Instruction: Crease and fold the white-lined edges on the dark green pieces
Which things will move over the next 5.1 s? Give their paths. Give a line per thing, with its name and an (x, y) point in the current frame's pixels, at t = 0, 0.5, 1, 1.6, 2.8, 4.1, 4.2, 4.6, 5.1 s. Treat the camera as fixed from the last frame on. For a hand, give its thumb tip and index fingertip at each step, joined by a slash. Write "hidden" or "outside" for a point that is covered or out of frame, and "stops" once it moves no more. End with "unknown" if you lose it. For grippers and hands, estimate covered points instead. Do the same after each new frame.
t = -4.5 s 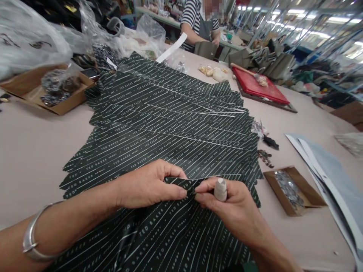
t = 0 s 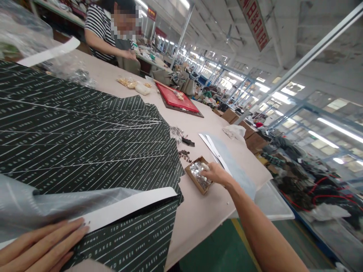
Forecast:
white tape-wrapped hand tool: (205, 167) (189, 171) (209, 177) (111, 205) (105, 207) (97, 208) (100, 205) (107, 204) (55, 235)
right hand: (199, 172)/(204, 175) (173, 171)/(179, 173) (194, 167)/(201, 171) (92, 226)/(101, 229) (89, 222)/(94, 228) (111, 173)/(105, 189) (116, 172)/(108, 188) (121, 172)/(113, 188) (13, 236)/(19, 254)

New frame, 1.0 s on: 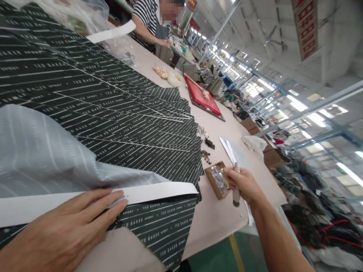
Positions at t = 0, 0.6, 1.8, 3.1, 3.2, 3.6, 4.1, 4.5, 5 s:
white tape-wrapped hand tool: (237, 185) (148, 186) (142, 186) (145, 186) (148, 184) (152, 185) (125, 201) (91, 178) hidden
dark green printed fabric piece with white-lined edge: (25, 186) outside outside outside outside outside outside outside outside
right hand: (222, 170)/(226, 176) (132, 200)/(138, 205) (128, 195)/(132, 202) (161, 158)/(154, 171) (164, 158)/(156, 171) (167, 159)/(159, 172) (95, 192)/(94, 208) (53, 174)/(59, 197) unknown

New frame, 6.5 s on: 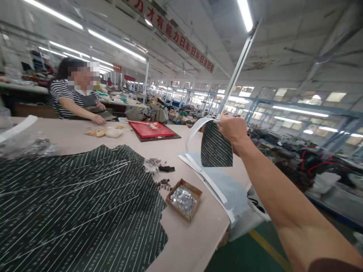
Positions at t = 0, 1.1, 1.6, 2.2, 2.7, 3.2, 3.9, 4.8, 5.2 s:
white tape-wrapped hand tool: (218, 121) (169, 181) (167, 182) (153, 202) (117, 235) (156, 198) (138, 253) outside (157, 227)
dark green printed fabric piece with white-lined edge: (213, 145) (197, 180) stops
dark green printed fabric piece with white-lined edge: (85, 238) (85, 238) (85, 238) outside outside outside outside outside outside
right hand: (218, 125)/(221, 125) (171, 191)/(173, 188) (166, 190)/(169, 189) (136, 221)/(144, 218) (99, 250)/(109, 255) (147, 205)/(150, 192) (144, 242)/(134, 246) outside (138, 229)/(142, 235)

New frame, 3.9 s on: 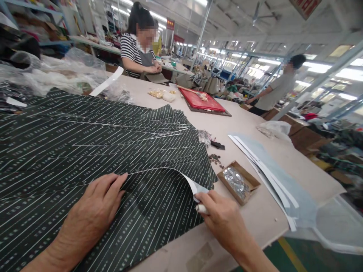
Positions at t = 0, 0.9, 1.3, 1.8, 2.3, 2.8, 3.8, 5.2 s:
white tape-wrapped hand tool: (202, 209) outside (220, 196) (181, 184) (182, 185) (222, 222) (172, 228) outside
dark green printed fabric piece with white-lined edge: (128, 219) (137, 242) (132, 240) (128, 252) outside outside outside outside
left hand: (123, 191)/(127, 176) (146, 189)/(160, 187) (132, 189)/(134, 193) (113, 203)/(117, 202) (59, 243)/(58, 251) (111, 235)/(107, 239) (138, 256)/(134, 250) outside
right hand: (207, 202)/(197, 200) (205, 262)/(199, 259) (202, 189)/(202, 195) (174, 196)/(181, 204) (173, 195)/(179, 199) (195, 226)/(197, 219) (149, 244)/(148, 250) outside

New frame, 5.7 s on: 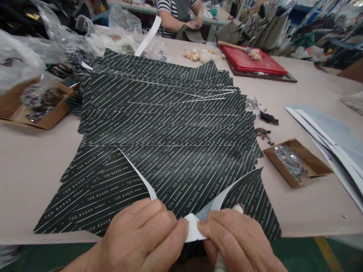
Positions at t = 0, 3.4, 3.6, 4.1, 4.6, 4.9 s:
white tape-wrapped hand tool: (226, 246) (329, 155) (255, 164) (196, 169) (193, 170) (213, 163)
dark green printed fabric piece with white-lined edge: (190, 246) (168, 154) (167, 156) (160, 157) stops
left hand: (174, 235)/(187, 228) (167, 193)/(187, 186) (168, 193)/(186, 185) (176, 198)/(184, 187) stops
right hand: (216, 237)/(202, 233) (288, 154)/(285, 158) (233, 170)/(233, 174) (185, 181)/(184, 185) (188, 178)/(184, 180) (197, 146)/(201, 152)

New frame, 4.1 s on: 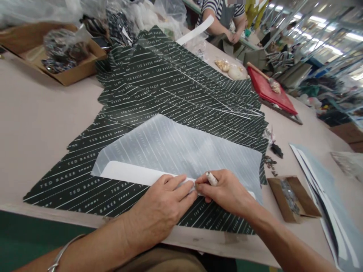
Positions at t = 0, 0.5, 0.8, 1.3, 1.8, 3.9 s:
white tape-wrapped hand tool: (212, 179) (209, 179) (247, 182) (223, 183) (226, 181) (210, 174)
right hand: (199, 188)/(195, 191) (202, 185)/(197, 186) (233, 159)/(232, 166) (246, 158)/(240, 165) (247, 159)/(239, 165) (196, 158)/(188, 168)

